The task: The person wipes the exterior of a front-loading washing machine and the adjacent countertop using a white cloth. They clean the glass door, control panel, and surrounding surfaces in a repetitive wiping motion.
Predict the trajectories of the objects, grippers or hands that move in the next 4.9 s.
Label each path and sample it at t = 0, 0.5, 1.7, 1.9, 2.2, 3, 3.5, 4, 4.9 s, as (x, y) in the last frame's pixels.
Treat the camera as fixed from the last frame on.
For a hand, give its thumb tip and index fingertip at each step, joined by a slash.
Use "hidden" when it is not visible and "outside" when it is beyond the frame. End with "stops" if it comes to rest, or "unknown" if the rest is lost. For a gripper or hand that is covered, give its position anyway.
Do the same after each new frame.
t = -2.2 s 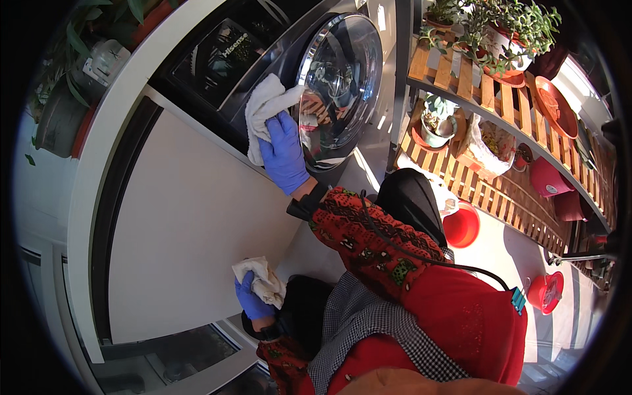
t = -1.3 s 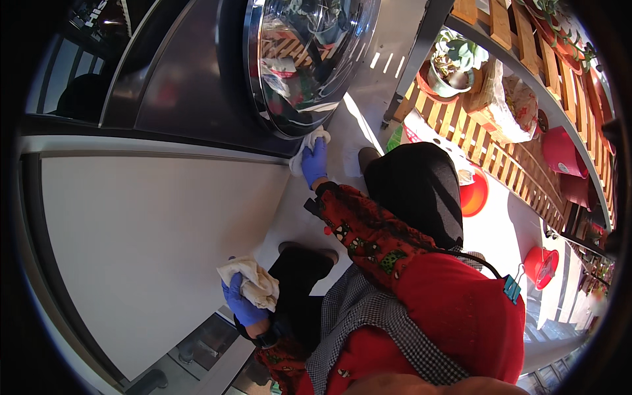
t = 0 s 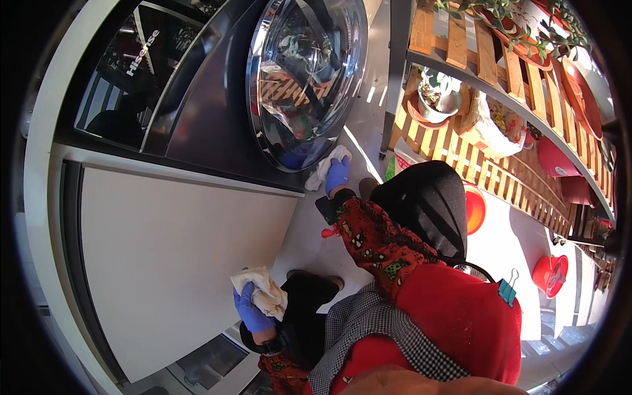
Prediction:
white terry towel: (327, 166) (304, 153) (329, 76) (314, 115) (153, 165) (223, 194) (253, 198) (260, 203) (269, 194)
thin cream cloth: (263, 290) (262, 287) (265, 282) (267, 275) (265, 278) (262, 296) (290, 303) (267, 276) (266, 274)
left hand: (250, 286)/(248, 274) (248, 281)/(246, 269) (251, 277)/(247, 267) (253, 272)/(249, 262) (250, 274)/(247, 263) (246, 293)/(244, 277) (272, 307)/(273, 275) (243, 270)/(245, 247) (249, 276)/(234, 239)
right hand: (330, 159)/(339, 154) (299, 164)/(305, 147) (322, 73)/(335, 58) (313, 102)/(319, 86) (178, 189)/(151, 166) (226, 171)/(207, 159) (260, 174)/(236, 167) (253, 193)/(244, 173) (265, 171)/(249, 161)

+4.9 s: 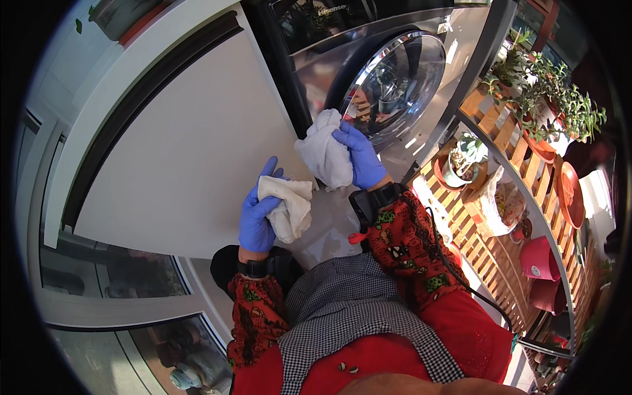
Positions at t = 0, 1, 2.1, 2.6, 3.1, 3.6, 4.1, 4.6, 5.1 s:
white terry towel: (325, 150) (307, 172) (169, 112) (94, 225) (111, 215) (273, 116) (227, 94) (146, 131) (100, 211)
thin cream cloth: (287, 205) (303, 209) (331, 168) (343, 163) (343, 168) (336, 168) (344, 168) (353, 165) (343, 161)
left hand: (277, 196)/(278, 166) (292, 189)/(292, 174) (198, 122)/(193, 101) (117, 210)/(100, 210) (137, 201)/(122, 194) (290, 128)/(287, 105) (255, 122)/(261, 103) (182, 155)/(182, 133) (129, 210)/(113, 201)
right hand: (335, 132)/(325, 121) (317, 146)/(315, 143) (338, 144)/(326, 134) (351, 143)/(339, 131) (349, 144)/(337, 134) (343, 146)/(334, 135) (351, 146)/(343, 136) (363, 139)/(351, 133) (348, 139)/(337, 129)

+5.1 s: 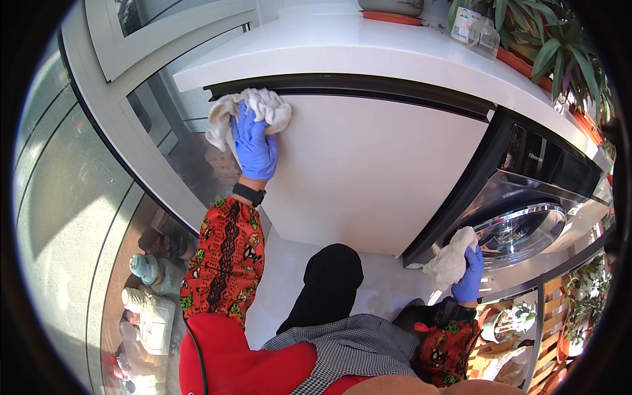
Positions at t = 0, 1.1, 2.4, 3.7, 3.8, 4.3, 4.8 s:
white terry towel: (248, 113) (245, 134) (457, 68) (479, 69) (486, 70) (431, 55) (394, 71)
thin cream cloth: (451, 259) (442, 251) (438, 251) (464, 265) (463, 265) (462, 259) (457, 257)
left hand: (272, 139)/(269, 119) (269, 151)/(252, 134) (457, 103)/(480, 87) (479, 95)/(505, 83) (484, 95)/(510, 83) (425, 92)/(447, 82) (386, 103)/(409, 95)
right hand: (469, 248)/(466, 233) (457, 239)/(453, 226) (453, 241)/(453, 229) (479, 256)/(479, 245) (479, 255)/(479, 245) (476, 253)/(477, 240) (473, 250)/(473, 238)

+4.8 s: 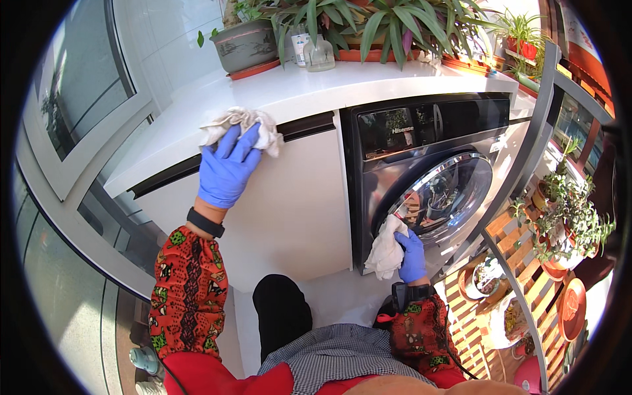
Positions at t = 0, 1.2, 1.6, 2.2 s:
white terry towel: (242, 128) (209, 168) (147, 194) (313, 134)
left hand: (246, 155)/(258, 142) (228, 177)/(222, 161) (161, 201)/(149, 187) (324, 154)/(329, 136)

